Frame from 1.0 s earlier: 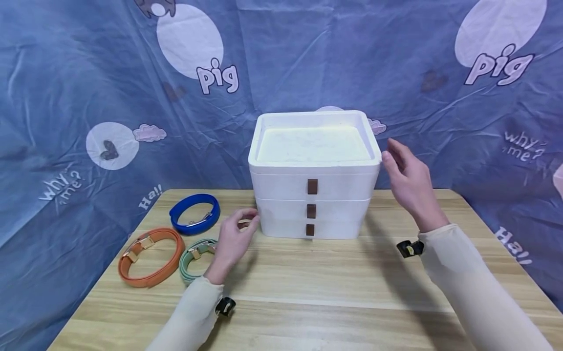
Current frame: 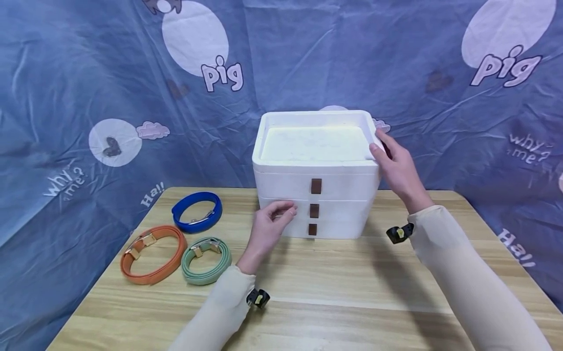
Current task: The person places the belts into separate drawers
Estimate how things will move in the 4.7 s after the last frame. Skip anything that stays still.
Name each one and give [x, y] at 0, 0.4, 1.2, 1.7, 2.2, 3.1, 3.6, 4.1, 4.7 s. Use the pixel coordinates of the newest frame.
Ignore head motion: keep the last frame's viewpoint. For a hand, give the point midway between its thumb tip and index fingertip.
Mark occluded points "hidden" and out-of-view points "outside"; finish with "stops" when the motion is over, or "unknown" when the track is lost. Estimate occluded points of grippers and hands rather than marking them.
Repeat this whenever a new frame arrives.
left hand: [300, 208] [310, 200] [322, 193] [328, 187] [330, 186] [330, 190] [331, 194] [331, 197] [330, 200]

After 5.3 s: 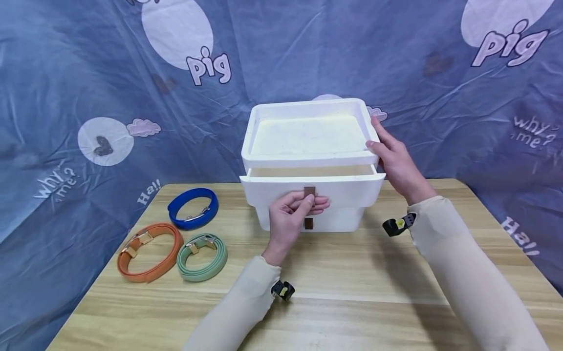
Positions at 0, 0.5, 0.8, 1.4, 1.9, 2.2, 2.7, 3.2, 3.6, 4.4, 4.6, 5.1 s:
white plastic drawer with brown pull tab: [311, 185] [311, 187] [312, 187] [310, 190] [310, 190] [310, 191] [310, 192] [311, 192] [309, 193] [311, 196] stops
left hand: [321, 197] [322, 200] [322, 201] [320, 204] [320, 206] [320, 207] [321, 208] [321, 208] [319, 209] [322, 213] [322, 214] [322, 218]

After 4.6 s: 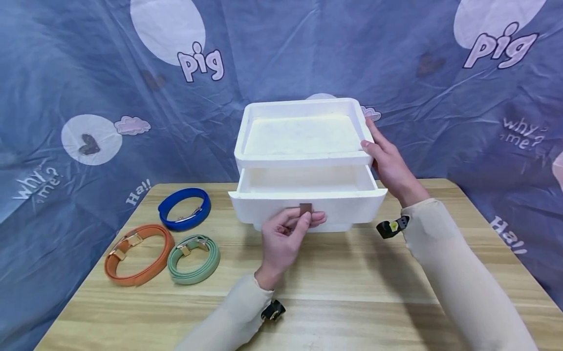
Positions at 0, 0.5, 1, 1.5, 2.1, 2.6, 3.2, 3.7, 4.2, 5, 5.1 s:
left hand: [317, 215] [318, 219] [318, 220] [319, 221] [319, 223] [320, 225] [320, 227] stops

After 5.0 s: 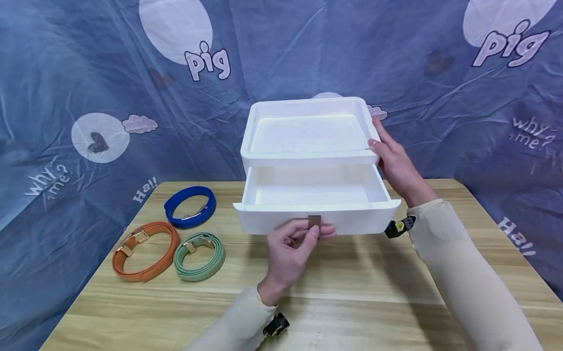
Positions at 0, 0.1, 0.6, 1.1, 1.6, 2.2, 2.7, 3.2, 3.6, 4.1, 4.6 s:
coiled green belt: [200, 256] [200, 256] [200, 256] [200, 256] [200, 256] [200, 256] [200, 256] [200, 256] [200, 256] [200, 256] [212, 250]
left hand: [326, 229] [327, 229] [326, 230] [324, 231] [325, 233] [325, 235] [325, 235] [305, 245] [241, 237] [217, 239] [219, 263]

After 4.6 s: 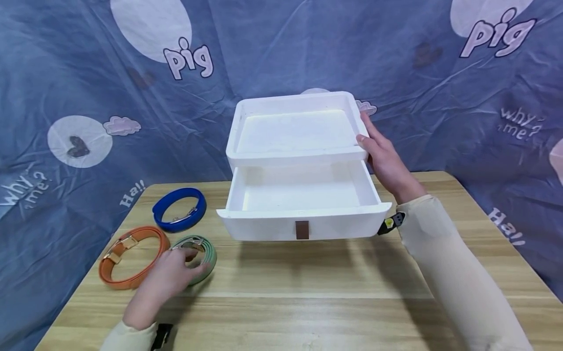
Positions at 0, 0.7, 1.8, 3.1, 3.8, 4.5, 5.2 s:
coiled green belt: [193, 259] [188, 259] [186, 257] [177, 232] [170, 221] [169, 207] [169, 198]
left hand: [209, 266] [211, 274] [208, 269] [195, 241] [188, 230] [185, 218] [185, 208]

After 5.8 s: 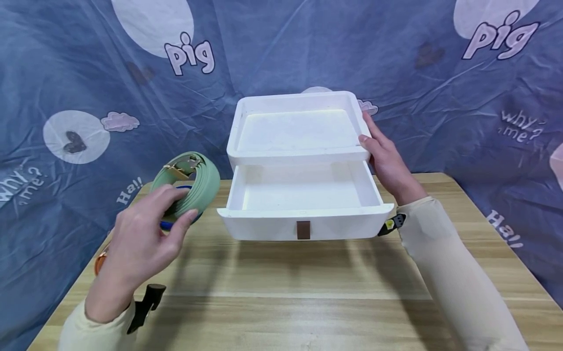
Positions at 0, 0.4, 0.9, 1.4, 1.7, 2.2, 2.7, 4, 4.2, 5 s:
coiled green belt: [185, 183] [201, 178] [217, 176] [235, 173] [244, 174] [263, 178] [276, 187] [281, 184] stops
left hand: [196, 204] [206, 199] [220, 201] [234, 198] [244, 198] [263, 199] [276, 204] [285, 197] stops

